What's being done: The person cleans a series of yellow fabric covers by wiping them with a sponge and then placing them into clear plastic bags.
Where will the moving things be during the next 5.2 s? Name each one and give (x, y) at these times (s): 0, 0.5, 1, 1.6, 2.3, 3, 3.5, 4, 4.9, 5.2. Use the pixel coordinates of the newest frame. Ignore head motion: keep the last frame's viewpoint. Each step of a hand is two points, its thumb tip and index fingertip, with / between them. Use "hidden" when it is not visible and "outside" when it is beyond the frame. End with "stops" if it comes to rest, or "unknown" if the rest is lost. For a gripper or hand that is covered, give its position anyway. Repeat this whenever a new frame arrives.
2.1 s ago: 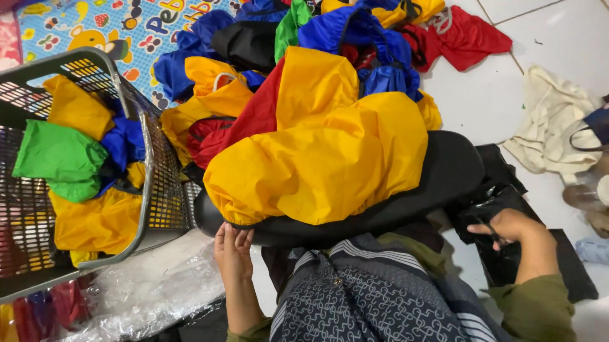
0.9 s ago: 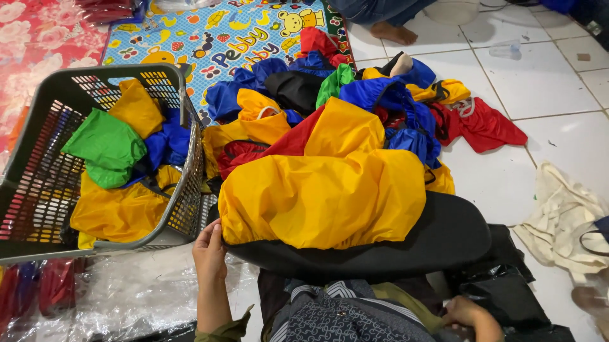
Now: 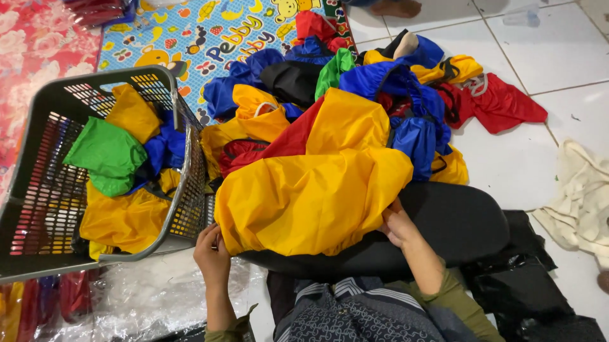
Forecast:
yellow fabric cover: (312, 201) (330, 191) (372, 195) (356, 201) (354, 217) (364, 211) (356, 228) (359, 231) (357, 236) (354, 236)
black oval board: (371, 249) (371, 249) (375, 242) (360, 252) (358, 270) (363, 263) hidden hidden (396, 189) (396, 188)
left hand: (221, 237)/(223, 226) (216, 230)/(217, 221) (208, 218)/(215, 206) (211, 230)/(218, 219) (230, 256)/(232, 250) (324, 263)/(316, 241) (316, 292)/(319, 284) (245, 274)/(238, 265) (287, 177)/(292, 177) (290, 198)/(297, 190)
right hand: (378, 200)/(384, 186) (460, 179)/(441, 178) (531, 192)/(536, 197) (489, 214)/(494, 216) (496, 235)/(495, 237) (410, 267)/(416, 248) (407, 288)/(411, 295) (448, 222)/(445, 220) (429, 193)/(438, 209) (430, 198)/(427, 199)

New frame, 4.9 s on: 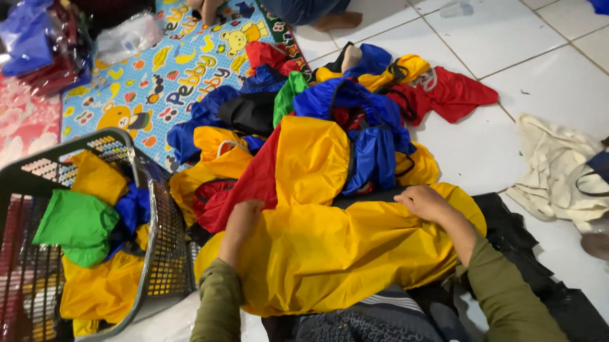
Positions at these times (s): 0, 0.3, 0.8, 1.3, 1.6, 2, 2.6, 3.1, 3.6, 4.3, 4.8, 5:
yellow fabric cover: (341, 252) (338, 252) (345, 250) (344, 243) (344, 244) (344, 246) (334, 248) (327, 258) (333, 254) (341, 252) stops
black oval board: (366, 199) (367, 196) hidden hidden hidden hidden hidden (271, 232) (310, 222) stops
small yellow sponge: hidden hidden hidden hidden hidden hidden hidden (388, 229) (421, 207) (494, 209) (418, 217) (474, 194)
left hand: (261, 207)/(266, 206) (267, 227)/(273, 218) (282, 225)/(279, 220) (267, 213)/(270, 208) (273, 216)/(271, 215) (241, 242)/(223, 233) (229, 261)/(195, 258) (227, 272)/(180, 278) (291, 261)/(271, 241) (342, 276)/(340, 256) (348, 296)/(347, 282) (348, 298)/(346, 283)
right hand: (399, 195)/(411, 209) (402, 200)/(401, 201) (383, 181)/(389, 175) (417, 174)/(424, 183) (484, 206)/(470, 211) (452, 292)/(445, 283) (449, 294)/(452, 295) (400, 227)/(404, 204) (426, 214)/(425, 204) (499, 210)/(504, 199) (422, 210)/(416, 219) (469, 197)/(485, 180)

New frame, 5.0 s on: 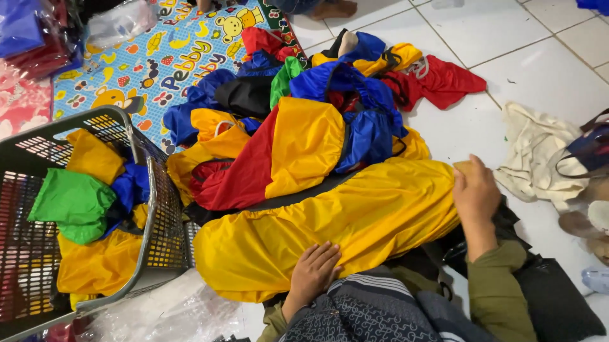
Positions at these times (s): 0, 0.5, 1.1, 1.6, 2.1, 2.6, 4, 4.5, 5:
small yellow sponge: (463, 169) (452, 163) (448, 164) (381, 187) (310, 220) (292, 214) (456, 179) (422, 197) (363, 237)
left hand: (343, 267)/(341, 254) (341, 267)/(335, 260) (350, 273)/(338, 274) (334, 247)/(318, 216) (336, 246)/(321, 220) (333, 245)/(324, 225) (291, 220)/(291, 220) (342, 245)/(332, 218) (325, 242)/(334, 219)
right hand: (458, 172)/(473, 155) (452, 167)/(451, 155) (448, 167)/(452, 153) (381, 183)/(378, 175) (314, 224)/(306, 215) (295, 220)/(287, 216) (454, 183)/(462, 170) (426, 200)/(426, 198) (364, 241)/(360, 228)

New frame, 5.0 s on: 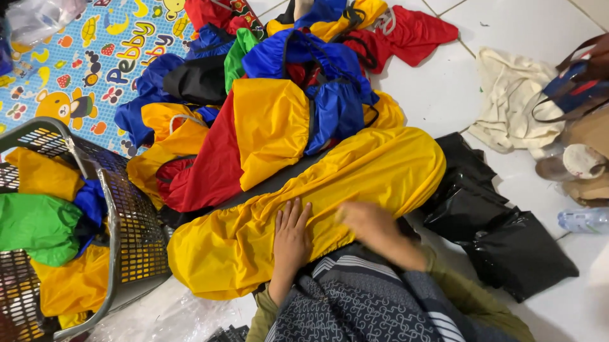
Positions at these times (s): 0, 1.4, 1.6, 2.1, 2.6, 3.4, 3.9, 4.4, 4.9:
yellow fabric cover: (309, 209) (301, 209) (306, 210) (312, 208) (309, 207) (288, 210) (301, 208) (316, 209) (294, 221)
black oval board: (281, 178) (281, 178) (281, 178) (281, 178) (281, 178) (315, 160) (308, 165) (290, 172) (261, 184)
small yellow sponge: (342, 218) (422, 136) (370, 140) (389, 118) (283, 155) (244, 197) (268, 227) (283, 271) (368, 179)
left hand: (304, 228)/(310, 203) (317, 231)/(310, 213) (316, 230)/(309, 212) (315, 234)/(311, 220) (316, 236)/(314, 228) (196, 230)/(182, 223) (187, 232)/(181, 229) (181, 233)/(175, 240) (155, 260)/(150, 266)
right hand: (343, 222)/(337, 209) (421, 138)/(431, 126) (364, 145)/(378, 130) (385, 124)/(393, 107) (281, 159)/(281, 146) (250, 198)/(240, 191) (275, 232)/(269, 221) (285, 274)/(277, 264) (361, 189)/(370, 171)

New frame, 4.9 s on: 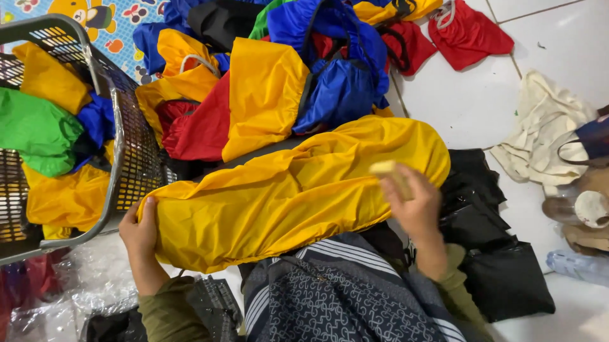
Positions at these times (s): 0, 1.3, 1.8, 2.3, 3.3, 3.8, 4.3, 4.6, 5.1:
small yellow sponge: (388, 174) (324, 205) (274, 218) (271, 215) (122, 201) (171, 227) (247, 216) (128, 231) (242, 190)
left hand: (151, 196)/(143, 200) (336, 238)/(319, 197) (281, 225)/(270, 230) (273, 222)/(268, 220) (123, 195)/(122, 200) (167, 232)/(162, 224) (247, 221)/(246, 214) (123, 230)/(113, 230) (240, 190)/(235, 181)
right hand: (378, 182)/(393, 167) (322, 214)/(344, 223) (316, 221)/(322, 220) stops

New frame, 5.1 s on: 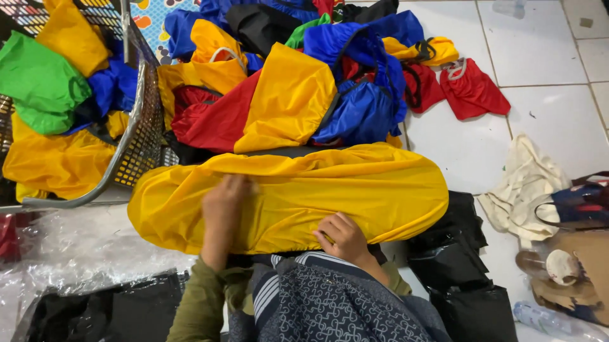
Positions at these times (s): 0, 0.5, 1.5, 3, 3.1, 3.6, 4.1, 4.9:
yellow fabric cover: (290, 201) (300, 190) (304, 199) (310, 203) (305, 204) (295, 209) (292, 209) (291, 206)
small yellow sponge: (247, 187) (301, 208) (453, 166) (445, 180) (442, 177) (442, 183) (438, 179) (442, 176)
left hand: (245, 188)/(242, 177) (285, 200)/(290, 198) (284, 156)/(277, 149) (134, 203)/(134, 205) (139, 203)/(146, 205) (118, 214)/(130, 208) (103, 209)/(118, 201) (111, 210)/(116, 211)
right hand: (314, 232)/(319, 235) (292, 220)/(292, 193) (452, 173)/(462, 174) (451, 182)/(455, 181) (449, 181)/(451, 181) (446, 186)/(450, 185) (436, 163)/(410, 169) (441, 163)/(419, 165)

